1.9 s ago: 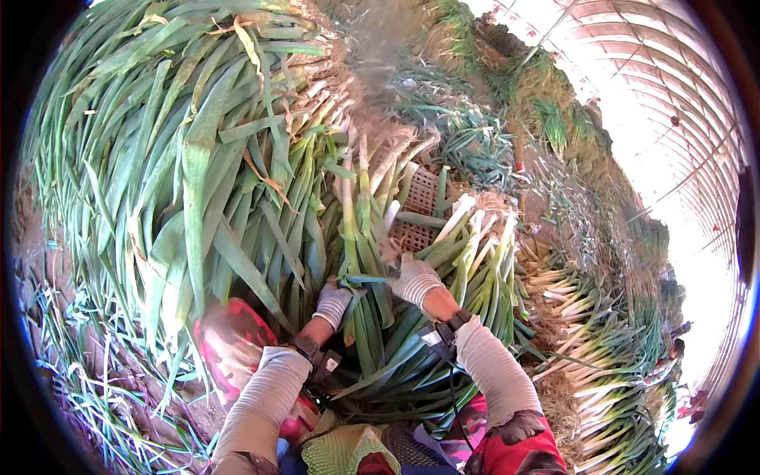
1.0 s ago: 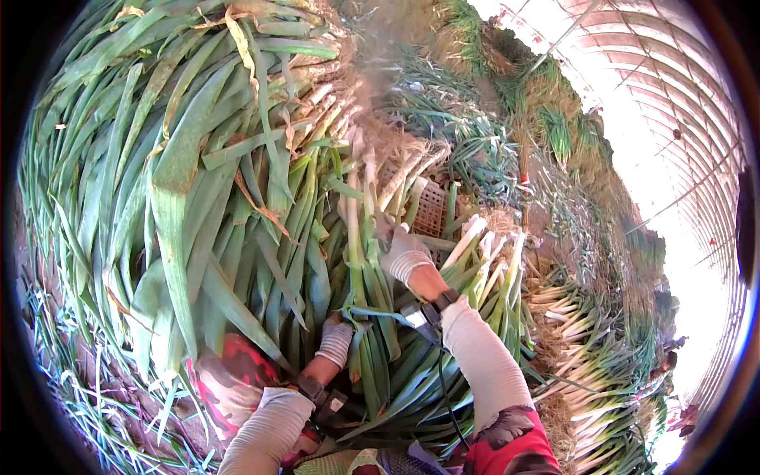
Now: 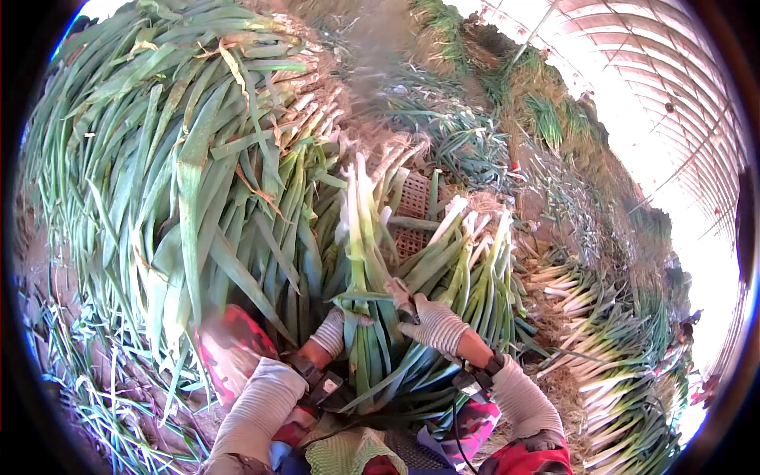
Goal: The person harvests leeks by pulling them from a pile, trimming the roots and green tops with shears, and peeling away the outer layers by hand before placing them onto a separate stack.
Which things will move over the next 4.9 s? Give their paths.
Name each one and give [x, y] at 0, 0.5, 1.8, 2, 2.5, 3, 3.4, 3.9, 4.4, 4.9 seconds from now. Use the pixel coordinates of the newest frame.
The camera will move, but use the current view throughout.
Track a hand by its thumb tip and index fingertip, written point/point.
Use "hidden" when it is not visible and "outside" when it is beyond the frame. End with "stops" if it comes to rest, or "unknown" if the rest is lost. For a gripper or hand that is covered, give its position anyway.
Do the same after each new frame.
handheld air nozzle tool: [398, 293] [381, 297] [512, 260] [396, 262] [364, 265] [377, 255] [374, 230] [370, 207] [368, 194] [399, 256]
small bunch of leeks: [367, 271] [347, 275] [464, 279] [463, 268] [463, 268] [463, 268] hidden hidden hidden hidden
small bunch of leeks: hidden hidden [364, 238] [359, 229] [345, 236] [360, 242] [357, 238] [356, 232] [358, 230] [359, 242]
left hand: [372, 321]/[370, 307] [330, 288]/[336, 283] [463, 270]/[461, 261] [342, 252]/[336, 248] [334, 278]/[314, 271] [359, 306]/[345, 297] [352, 302]/[343, 291] [350, 300]/[345, 294] [351, 304]/[343, 291] [372, 307]/[340, 286]
right hand: [402, 328]/[419, 306] [387, 330]/[402, 309] [496, 284]/[503, 276] [395, 293]/[410, 273] [363, 289]/[382, 276] [371, 283]/[394, 270] [370, 250]/[391, 234] [363, 224]/[384, 212] [365, 206]/[381, 196] [401, 285]/[419, 271]

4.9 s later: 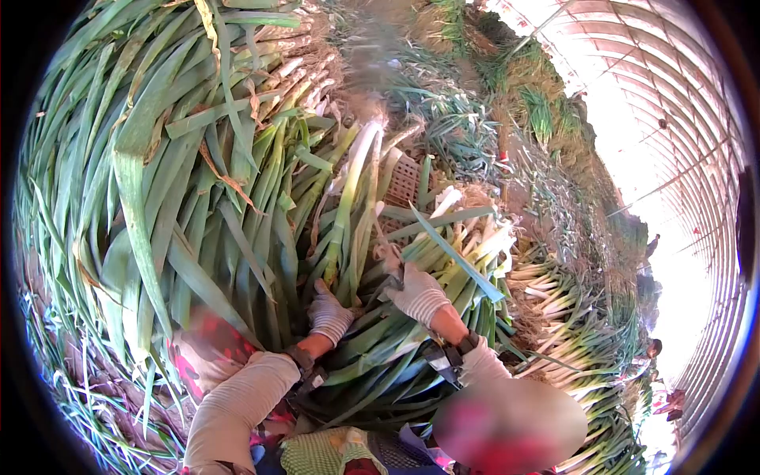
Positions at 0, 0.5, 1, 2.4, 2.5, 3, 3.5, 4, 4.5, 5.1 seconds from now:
handheld air nozzle tool: [388, 256] [387, 249] [382, 227] [368, 195] [389, 198] [445, 275] [470, 300] [547, 326] [540, 331] [517, 318]
small bunch of leeks: [343, 237] [343, 233] [344, 227] [347, 225] [349, 226] [394, 278] [390, 246] [496, 287] [492, 274] [457, 292]
left hand: [353, 308]/[317, 283] [345, 301]/[317, 274] [338, 304]/[315, 276] [343, 304]/[316, 278] [341, 306]/[316, 277] [358, 349]/[345, 310] [356, 279]/[347, 268] [479, 310]/[471, 309] [514, 292]/[512, 280] [440, 375]/[441, 368]
right hand: [388, 291]/[408, 274] [385, 281]/[404, 267] [376, 252]/[397, 241] [373, 217]/[384, 208] [381, 220]/[394, 212] [430, 296]/[438, 267] [459, 323]/[465, 305] [539, 337]/[546, 320] [527, 353]/[537, 337] [514, 341]/[526, 327]

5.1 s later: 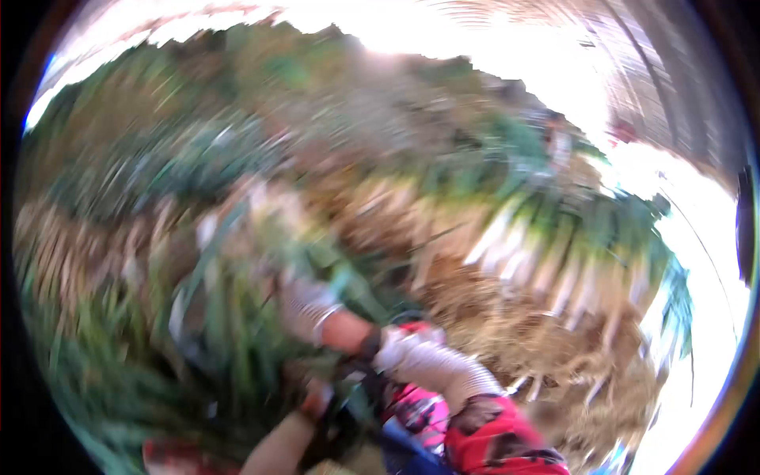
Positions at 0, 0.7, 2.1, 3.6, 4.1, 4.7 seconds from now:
handheld air nozzle tool: [271, 283] [197, 312] [189, 358] [160, 304] [211, 397] [213, 403]
small bunch of leeks: [255, 297] [251, 259] hidden hidden hidden hidden
slender leeks: hidden [156, 293] [177, 352] [181, 348] [178, 355] [188, 355]
left hand: [319, 362]/[321, 355] [163, 316]/[153, 309] [212, 376]/[199, 375] [211, 375]/[209, 369] [207, 375]/[202, 369] [213, 378]/[207, 371]
right hand: [291, 300]/[295, 276] [201, 334]/[210, 318] [202, 380]/[207, 354] [160, 317]/[163, 306] [230, 420]/[229, 389] [227, 427]/[230, 398]

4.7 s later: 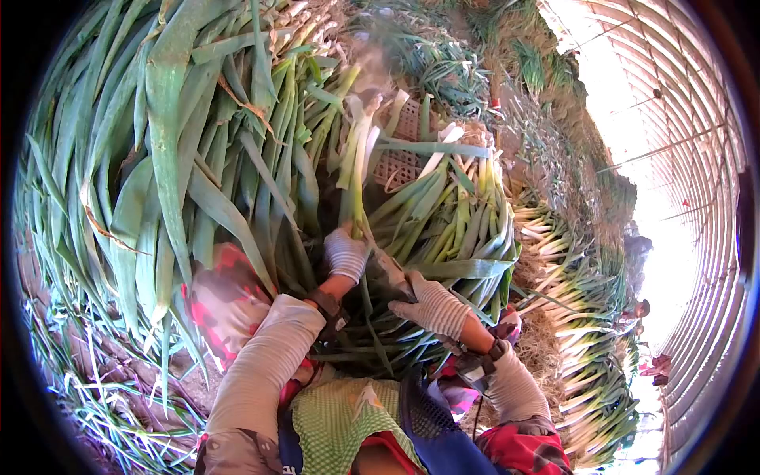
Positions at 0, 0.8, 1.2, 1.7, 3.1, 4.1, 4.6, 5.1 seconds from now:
handheld air nozzle tool: [392, 273] [398, 249] [399, 252] [380, 167] [427, 175] [416, 183] [412, 209] [385, 221]
slender leeks: [355, 196] [363, 199] [364, 198] [361, 182] [381, 226] [408, 172] stops
pair of leeks: [327, 116] [327, 116] [327, 116] [327, 116] [327, 116] [320, 112] [352, 185] [351, 212]
left hand: [358, 235]/[356, 224] [372, 230]/[369, 223] [373, 230]/[373, 222] [368, 224]/[370, 226] [375, 280]/[369, 257] [323, 157]/[306, 124] [360, 265]/[341, 236] [367, 292]/[337, 258]
right hand: [393, 306]/[412, 283] [400, 287]/[425, 264] [399, 285]/[421, 262] [381, 187]/[401, 172] [427, 197]/[433, 190] [415, 211]/[418, 202] [409, 238]/[420, 223] [385, 250]/[404, 228]

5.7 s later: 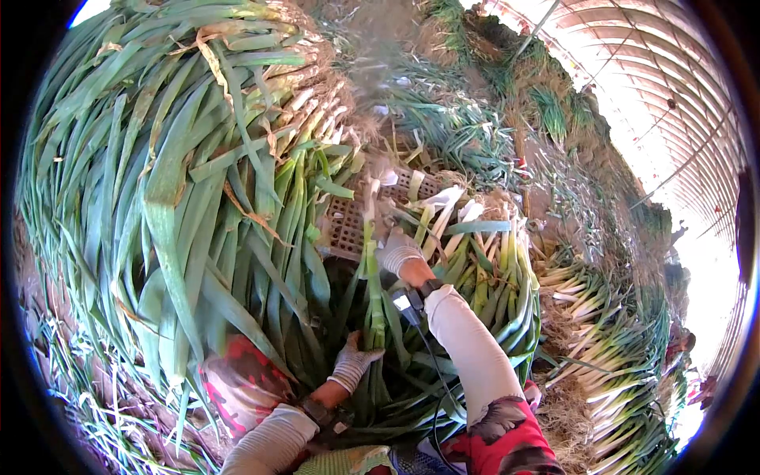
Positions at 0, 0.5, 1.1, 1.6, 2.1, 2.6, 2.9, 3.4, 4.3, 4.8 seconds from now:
handheld air nozzle tool: [382, 229] [385, 305] [500, 300] [394, 313] [335, 272] [416, 317] [402, 380] [365, 325] [369, 232] [397, 260]
pair of leeks: [373, 285] [372, 283] [473, 274] stops
single leek: hidden hidden hidden hidden [241, 174] [340, 282] [332, 292] [330, 280] [343, 274] [339, 270]
left hand: [385, 351]/[358, 331] [380, 341]/[363, 316] [460, 346]/[449, 309] [306, 282]/[284, 248] [260, 217]/[234, 160] [352, 324]/[327, 295] [349, 338]/[340, 331] [320, 303]/[315, 307] [332, 305]/[337, 318] [344, 325]/[338, 309]
right hand: [382, 249]/[397, 236] [383, 333]/[401, 310] [482, 328]/[505, 312] [401, 361]/[412, 328] [336, 310]/[349, 268] [408, 354]/[420, 328] [401, 418]/[420, 390] [363, 354]/[384, 336] [363, 249]/[385, 240] [387, 291]/[394, 272]

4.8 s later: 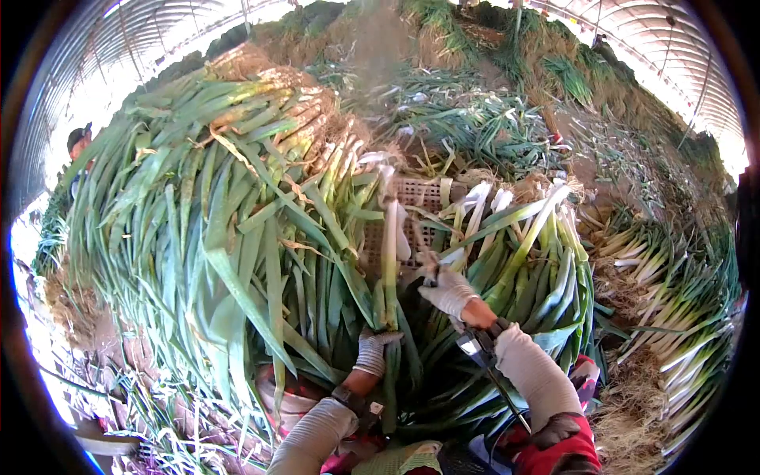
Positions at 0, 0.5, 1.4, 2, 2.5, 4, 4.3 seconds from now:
handheld air nozzle tool: [426, 262] [505, 290] [412, 293] [408, 322] [406, 293] [442, 228] [505, 204]
single leek: [389, 285] [468, 261] stops
thick leek: hidden hidden [327, 274] [381, 296] [384, 283] [427, 262] [465, 219]
left hand: [392, 330]/[387, 318] [465, 276]/[447, 265] [316, 378]/[310, 349] [377, 355]/[366, 339] [392, 328]/[369, 318] [447, 290]/[439, 292] [492, 256]/[477, 254]
right hand: [421, 292]/[428, 274] [497, 315]/[515, 287] [404, 328]/[419, 306] [405, 353]/[428, 331] [404, 321]/[424, 305] [443, 239]/[462, 230] [518, 220]/[529, 216]

